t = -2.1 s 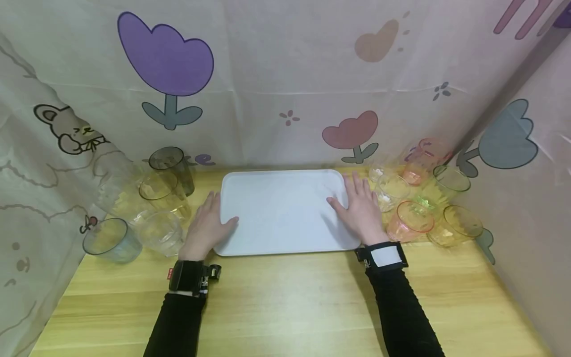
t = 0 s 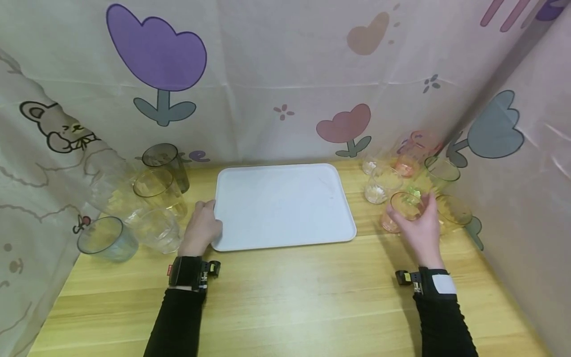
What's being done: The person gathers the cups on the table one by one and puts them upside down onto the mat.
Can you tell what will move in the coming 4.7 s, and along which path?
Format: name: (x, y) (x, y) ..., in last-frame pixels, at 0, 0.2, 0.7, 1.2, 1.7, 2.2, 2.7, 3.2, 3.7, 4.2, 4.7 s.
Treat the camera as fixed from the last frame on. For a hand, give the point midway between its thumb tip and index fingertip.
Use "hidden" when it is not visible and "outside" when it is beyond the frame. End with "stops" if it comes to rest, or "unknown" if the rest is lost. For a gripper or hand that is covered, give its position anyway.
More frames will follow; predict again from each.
small pink glass cup: (401, 213) (401, 213) (401, 213) (401, 207) (374, 192) (327, 185) (291, 191) (276, 197) (276, 198) (272, 191) (250, 175)
left hand: (214, 211) (214, 211) (215, 211) (214, 211) (219, 205) (233, 192) (269, 199) (279, 205) (277, 204) (270, 198) (247, 178)
right hand: (420, 199) (419, 204) (413, 209) (415, 203) (390, 190) (346, 183) (307, 189) (292, 194) (292, 196) (309, 187) (341, 180)

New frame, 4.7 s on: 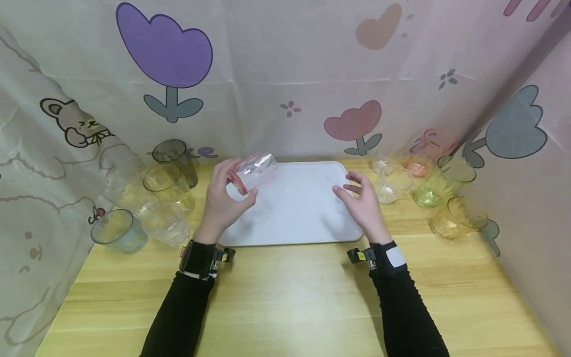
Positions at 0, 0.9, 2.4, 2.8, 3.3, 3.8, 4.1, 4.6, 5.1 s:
small pink glass cup: (253, 173) (235, 162) (240, 170) stops
left hand: (251, 175) (233, 156) (244, 161) (244, 162) (244, 164) (265, 188) (284, 208) (293, 234) (291, 242)
right hand: (348, 179) (360, 206) (364, 209) (360, 204) (370, 181) (393, 171) (404, 169) (410, 176) (407, 180)

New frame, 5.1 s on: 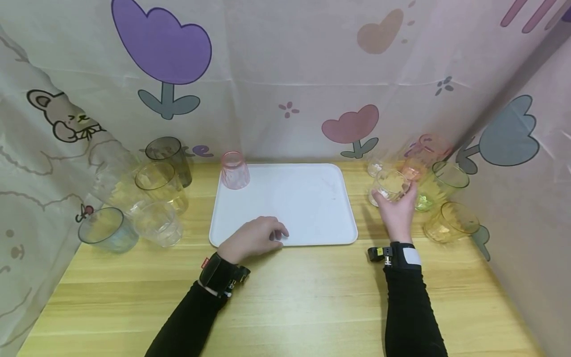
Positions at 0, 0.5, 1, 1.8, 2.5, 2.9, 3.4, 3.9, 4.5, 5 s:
clear faceted glass cup: (388, 187) (388, 188) (387, 189) (366, 178) (318, 183) (296, 190) (286, 194) (283, 192) (256, 178) (243, 173)
left hand: (287, 244) (287, 248) (287, 249) (291, 221) (288, 200) (288, 199) (288, 201) (282, 198) (257, 184) (240, 177)
right hand: (403, 184) (401, 187) (400, 188) (383, 176) (338, 179) (316, 186) (307, 192) (308, 190) (340, 184) (354, 195)

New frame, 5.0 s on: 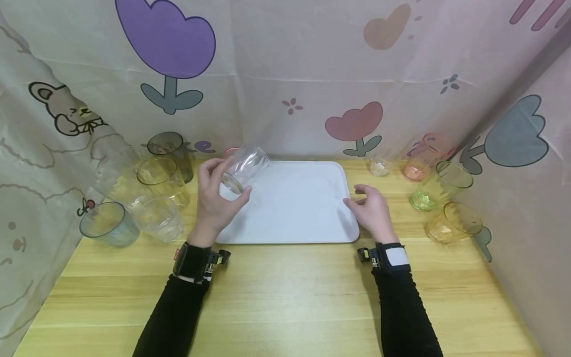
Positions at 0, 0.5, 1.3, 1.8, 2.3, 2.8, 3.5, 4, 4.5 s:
clear faceted glass cup: (245, 170) (236, 170) (227, 181) (230, 186) stops
left hand: (243, 173) (233, 171) (231, 173) (233, 177) (232, 179) (234, 180) (234, 181) (232, 176) (244, 176)
right hand: (357, 193) (358, 207) (359, 207) (359, 207) (359, 207) (359, 207) (357, 206) (364, 191) (416, 175)

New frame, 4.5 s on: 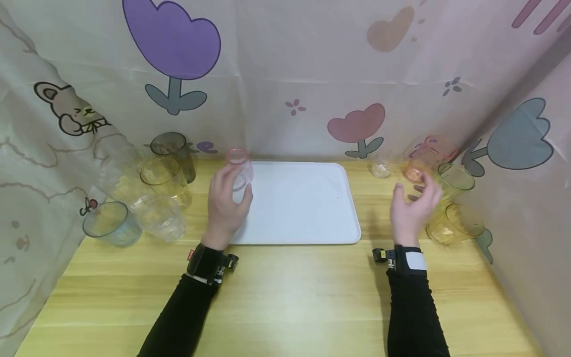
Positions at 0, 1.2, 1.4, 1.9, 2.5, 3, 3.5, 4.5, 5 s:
amber faceted glass cup: (455, 224) (455, 224) (455, 224) (457, 224) (455, 219) (442, 201) (408, 186) (316, 192) (295, 200)
left hand: (247, 176) (296, 238) (295, 240) (294, 247) (293, 247) (291, 248) (298, 226) (294, 203) (295, 205)
right hand: (418, 177) (477, 221) (472, 223) (472, 224) (473, 220) (465, 200) (430, 185) (337, 193) (317, 200)

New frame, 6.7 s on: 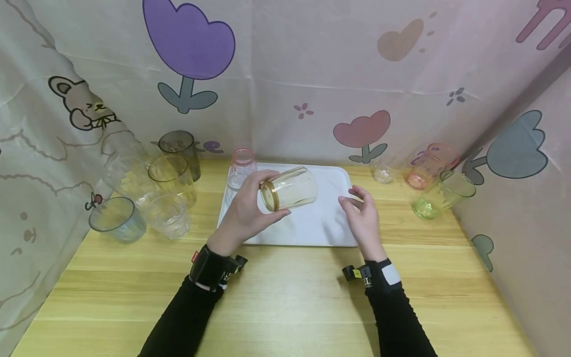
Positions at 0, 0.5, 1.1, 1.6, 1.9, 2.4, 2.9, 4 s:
amber faceted glass cup: (289, 189) (277, 187) (262, 189) (255, 199) (254, 211) (246, 219) (240, 219) (237, 218)
left hand: (285, 194) (279, 188) (271, 185) (267, 196) (264, 206) (254, 214) (247, 215) (245, 209)
right hand: (353, 192) (368, 200) (363, 215) stops

